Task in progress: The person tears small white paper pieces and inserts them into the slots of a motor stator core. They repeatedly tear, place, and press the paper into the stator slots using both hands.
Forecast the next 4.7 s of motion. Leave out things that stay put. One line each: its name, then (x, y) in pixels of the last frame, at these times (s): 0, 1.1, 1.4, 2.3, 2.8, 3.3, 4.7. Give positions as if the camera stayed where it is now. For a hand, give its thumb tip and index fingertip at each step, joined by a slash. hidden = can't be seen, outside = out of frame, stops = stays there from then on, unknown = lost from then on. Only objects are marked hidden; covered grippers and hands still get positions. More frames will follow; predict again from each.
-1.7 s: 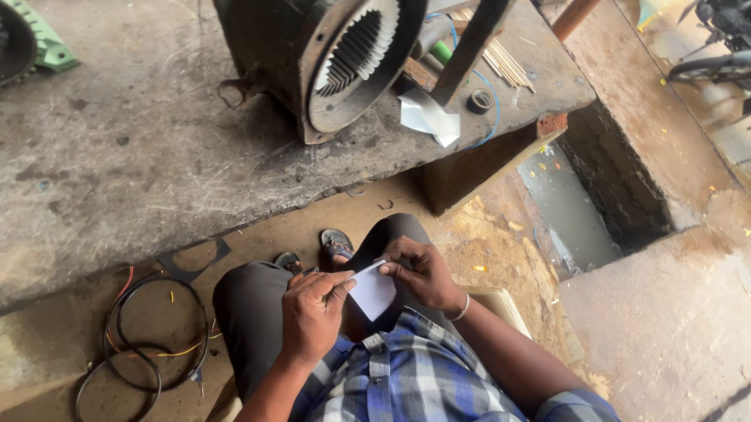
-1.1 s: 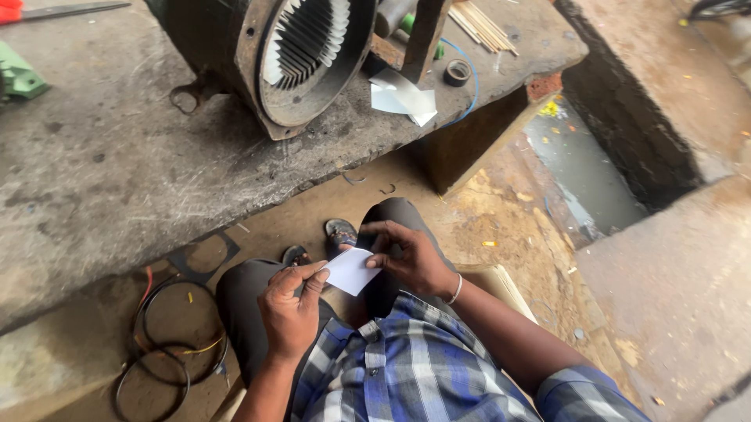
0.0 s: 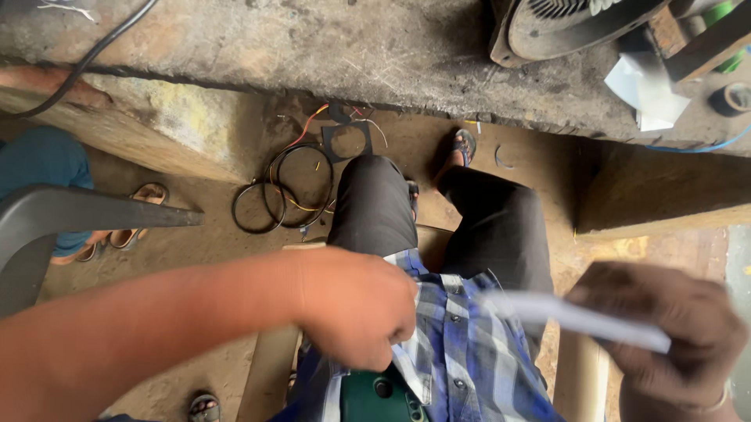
folded white paper slip: (575, 319) (380, 386) (390, 383) hidden hidden hidden hidden
stack of white insulation papers: (645, 91) (645, 91) (645, 91) (645, 91) (645, 91) (645, 91) (442, 211)
left hand: (368, 353)/(369, 349) (359, 360)/(366, 360) (366, 360)/(374, 358) (387, 311)/(392, 322) (397, 294)/(381, 309) (400, 280)/(384, 285) (440, 213)/(449, 207)
right hand: (602, 330)/(587, 299) (437, 410)/(431, 399) (423, 393)/(434, 386) (378, 360)/(388, 348) (363, 326)/(363, 322) (376, 299)/(373, 298) (617, 134)/(673, 118)

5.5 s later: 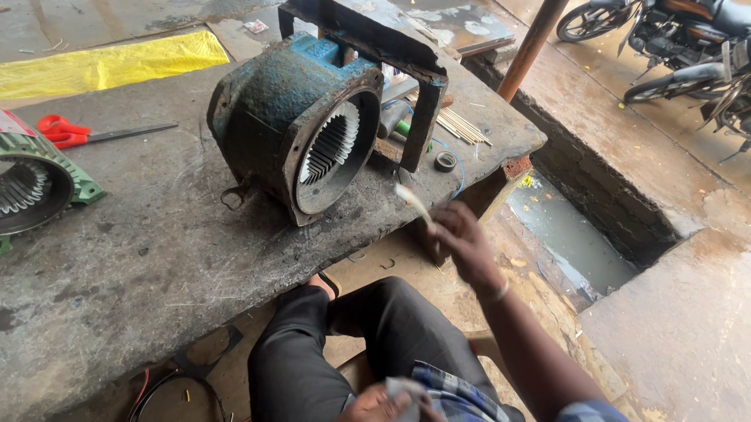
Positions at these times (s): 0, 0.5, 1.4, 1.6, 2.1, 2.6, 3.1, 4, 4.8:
stack of white insulation papers: (405, 396) (327, 352) (315, 351) (292, 347) (292, 345) (290, 344) (290, 324) (299, 323) (302, 327)
white insulation paper strip: hidden hidden (347, 310) (346, 323) (332, 332) (345, 333) (351, 172) (351, 169) (341, 170)
left hand: (405, 396)/(426, 395) (332, 343)/(341, 327) (293, 333)/(337, 328) (305, 331)/(322, 328) (326, 339)/(328, 332) (330, 343)/(327, 330) (315, 320)/(314, 315) (322, 321)/(321, 318) (324, 329)/(323, 325)
right hand: (429, 230)/(432, 210) (346, 372)/(348, 327) (359, 305)/(358, 290) (360, 315)/(353, 298) (344, 361)/(330, 321) (347, 353)/(338, 321) (347, 174)/(353, 167) (346, 170)/(352, 169) (338, 177)/(344, 159)

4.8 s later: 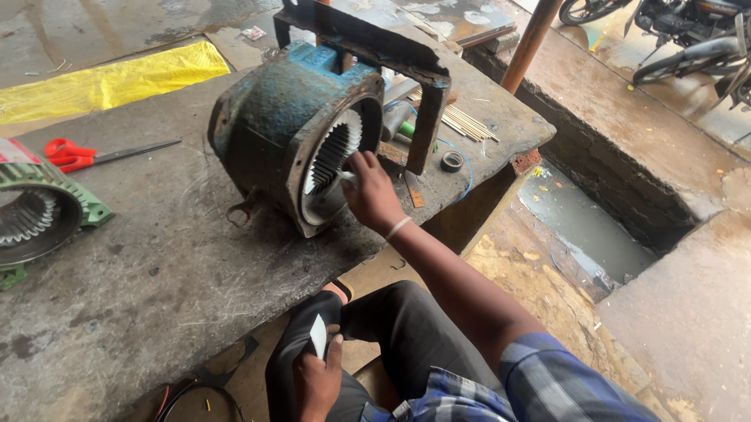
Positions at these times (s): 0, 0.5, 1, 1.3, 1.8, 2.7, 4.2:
stack of white insulation papers: (318, 336) (315, 343) (311, 353) (304, 357) (311, 371) (336, 343) (329, 340)
left hand: (339, 336)/(338, 333) (336, 346)/(334, 341) (334, 350)/(327, 343) (329, 351)/(323, 343) (321, 352)/(328, 339) (352, 333)/(359, 340) (359, 343)/(356, 326)
right hand: (343, 183)/(348, 164) (355, 194)/(363, 196) (338, 193)/(347, 194) (346, 183)/(347, 172) (342, 184)/(353, 172) (357, 331)/(355, 327) (372, 341)/(365, 313)

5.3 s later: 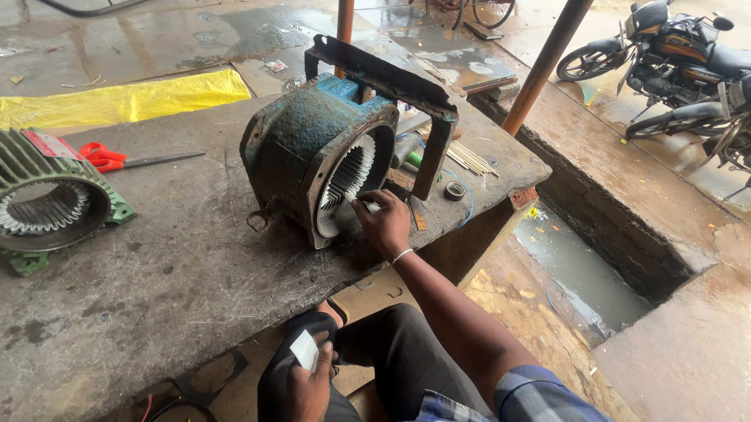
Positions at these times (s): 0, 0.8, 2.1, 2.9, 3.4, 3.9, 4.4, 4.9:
stack of white insulation papers: (305, 351) (300, 355) (297, 377) (309, 385) (324, 375) (320, 356) stops
white insulation paper strip: (368, 206) (350, 203) (347, 196) (341, 198) hidden hidden hidden hidden
left hand: (330, 341)/(329, 334) (326, 344)/(324, 337) (322, 361)/(323, 360) (325, 368)/(328, 356) (335, 368)/(339, 363) (349, 356)/(346, 352) (345, 353)/(345, 349) (339, 346)/(340, 353)
right hand: (355, 203)/(360, 200) (346, 213)/(358, 207) (343, 218)/(354, 195) (339, 211)/(355, 193) (359, 343)/(359, 335) (367, 351)/(368, 345) (365, 372)/(352, 335) (367, 373)/(355, 340)

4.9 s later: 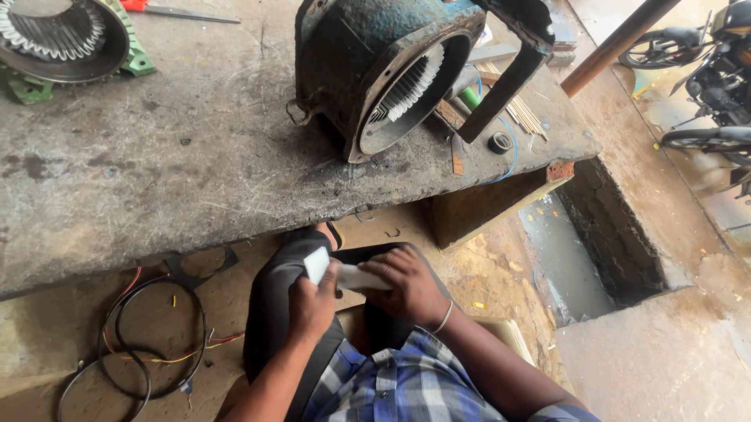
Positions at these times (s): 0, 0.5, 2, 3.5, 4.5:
stack of white insulation papers: (317, 265) (320, 271) (305, 265) (310, 269) (314, 288)
white insulation paper strip: (361, 279) (368, 278) (390, 130) (385, 125) (381, 125)
left hand: (340, 266)/(338, 273) (351, 275)/(346, 267) (323, 259)/(329, 258) (325, 265)/(327, 260) (327, 282)/(328, 268)
right hand: (365, 297)/(362, 264) (365, 295)/(366, 262) (391, 141)/(400, 147) (385, 141)/(402, 113) (376, 131)/(399, 105)

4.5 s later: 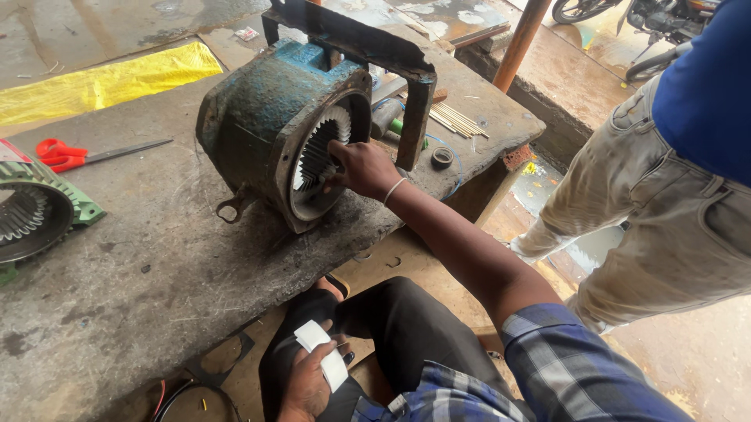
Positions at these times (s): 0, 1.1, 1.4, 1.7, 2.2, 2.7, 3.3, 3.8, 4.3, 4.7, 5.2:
stack of white insulation papers: (320, 352) (299, 364) (328, 348) (333, 340) (308, 352) (301, 360) (309, 349) (317, 343) (312, 339) stops
left hand: (330, 341)/(330, 326) (317, 351)/(319, 352) (345, 355)/(341, 349) (355, 345)/(351, 339) (322, 348)/(320, 356) (317, 351)/(310, 349) (324, 339)/(316, 338) (331, 341)/(333, 347) (337, 337)/(333, 334) (338, 334)/(338, 324) (343, 338)/(339, 326)
right hand: (325, 185)/(338, 155) (322, 199)/(326, 166) (339, 332)/(336, 316) (348, 335)/(347, 336) (329, 193)/(313, 169) (288, 175)/(276, 175) (290, 177)/(292, 181) (343, 255)/(343, 253) (362, 329)/(351, 314) (359, 340)/(349, 309) (355, 345)/(344, 312)

